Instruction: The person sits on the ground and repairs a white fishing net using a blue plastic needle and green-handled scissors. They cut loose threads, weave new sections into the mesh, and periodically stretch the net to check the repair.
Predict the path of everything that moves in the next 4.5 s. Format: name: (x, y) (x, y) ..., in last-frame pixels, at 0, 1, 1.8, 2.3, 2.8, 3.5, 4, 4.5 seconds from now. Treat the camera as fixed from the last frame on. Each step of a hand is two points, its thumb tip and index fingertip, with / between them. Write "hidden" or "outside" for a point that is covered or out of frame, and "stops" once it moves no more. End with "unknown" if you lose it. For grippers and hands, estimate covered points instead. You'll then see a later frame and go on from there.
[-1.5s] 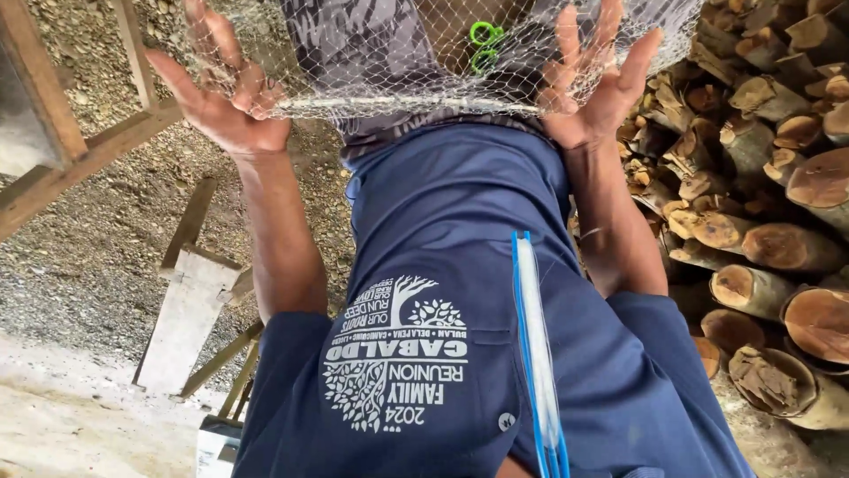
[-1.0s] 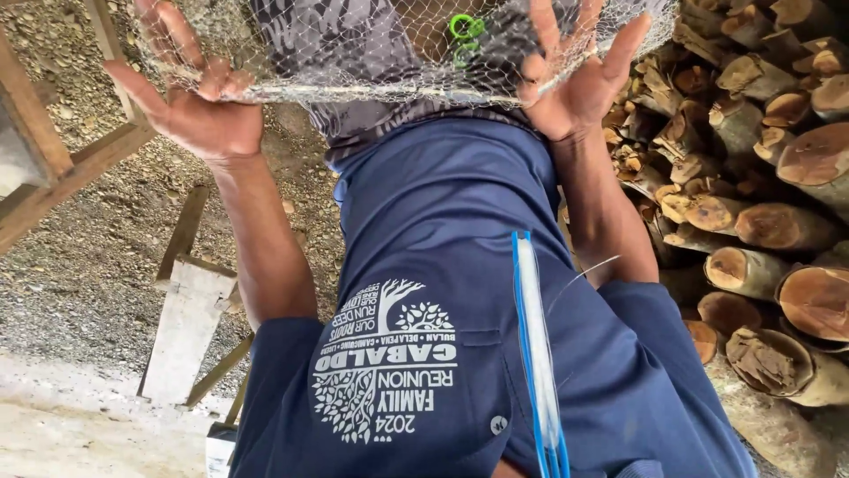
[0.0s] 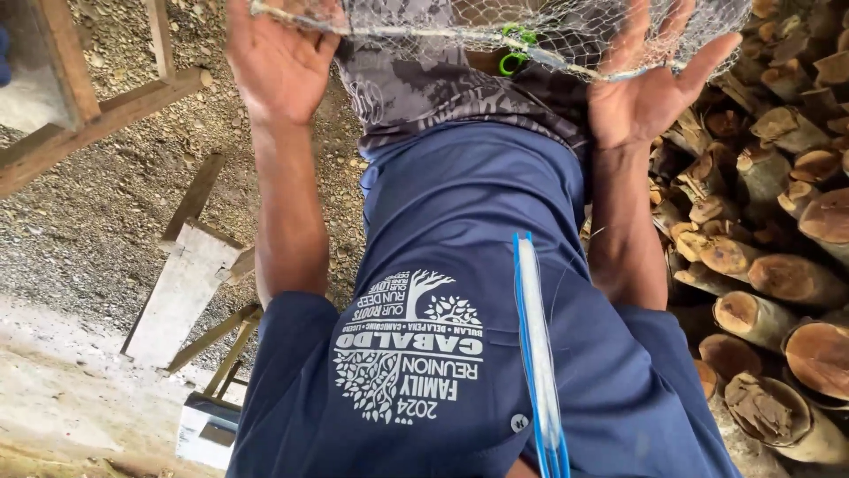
white fishing net: (497, 29) (458, 31) (530, 24) (496, 39) (484, 60) (522, 61) (521, 61) (499, 36)
left hand: (224, 4)/(284, 9) outside (424, 87)/(470, 84) outside outside (417, 156)/(440, 174) (533, 189)/(536, 145) (210, 18)/(237, 25)
right hand: (746, 41)/outside (680, 42)/(638, 34) outside (580, 33)/(534, 58) (686, 77)/(647, 82) (654, 155)/(602, 159) (603, 138)/(576, 151) (616, 36)/(576, 48)

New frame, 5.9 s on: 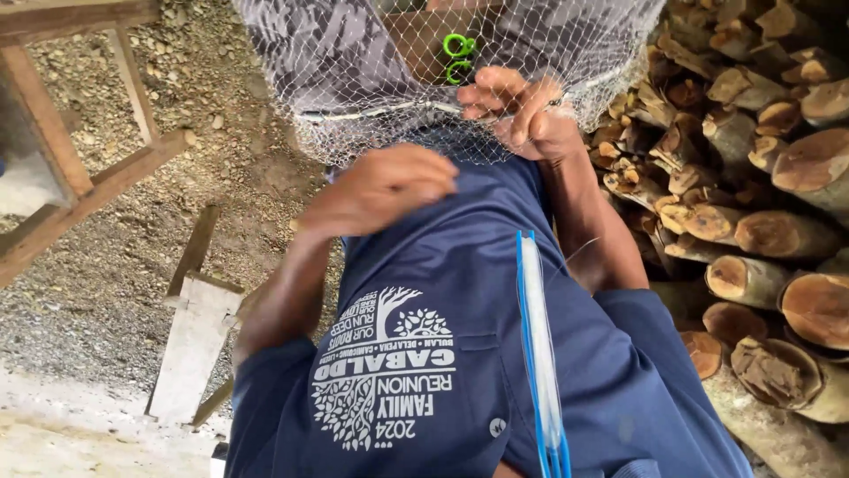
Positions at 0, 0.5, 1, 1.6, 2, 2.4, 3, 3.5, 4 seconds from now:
white fishing net: (451, 73) (442, 63) (450, 73) (426, 74) (408, 79) (420, 68) (454, 69) (456, 98) (418, 84)
left hand: (429, 184)/(443, 187) (382, 116)/(393, 102) (282, 95)/(312, 123) (165, 104)/(206, 132) (143, 119)/(183, 134) (123, 66)/(204, 56) (327, 93)/(381, 94) (303, 123)/(331, 147) (126, 101)/(201, 117)
right hand: (535, 127)/(513, 141) (458, 152)/(434, 151) (575, 49)/(557, 94) (561, 53)/(532, 69) (631, 31)/(602, 45) (589, 49)/(568, 69) (534, 58)/(504, 84) (526, 122)/(494, 128) (609, 50)/(567, 70)

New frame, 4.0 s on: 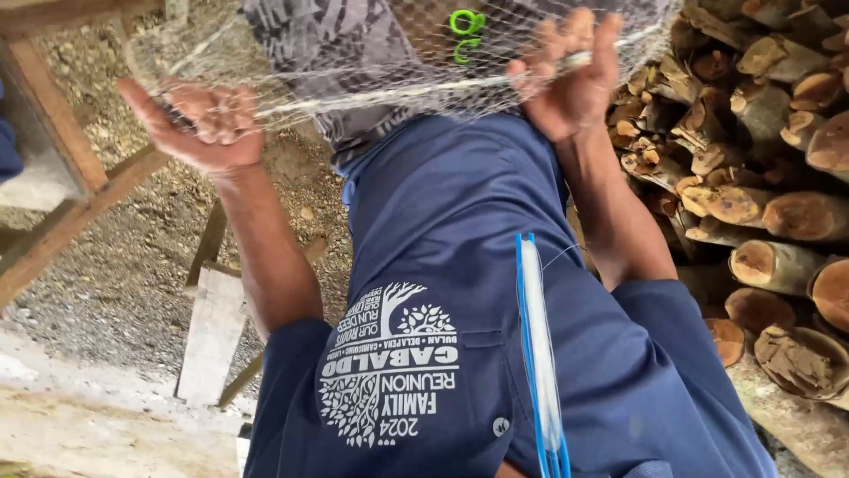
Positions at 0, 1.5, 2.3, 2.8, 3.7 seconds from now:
white fishing net: (411, 60) (438, 19) (446, 35) (425, 45) outside
left hand: (114, 88)/(186, 102) (179, 74)/(224, 119) (297, 131)/(336, 181) (410, 237)/(429, 241) outside
right hand: (620, 14)/(573, 39) (523, 35)/(491, 32) outside outside outside

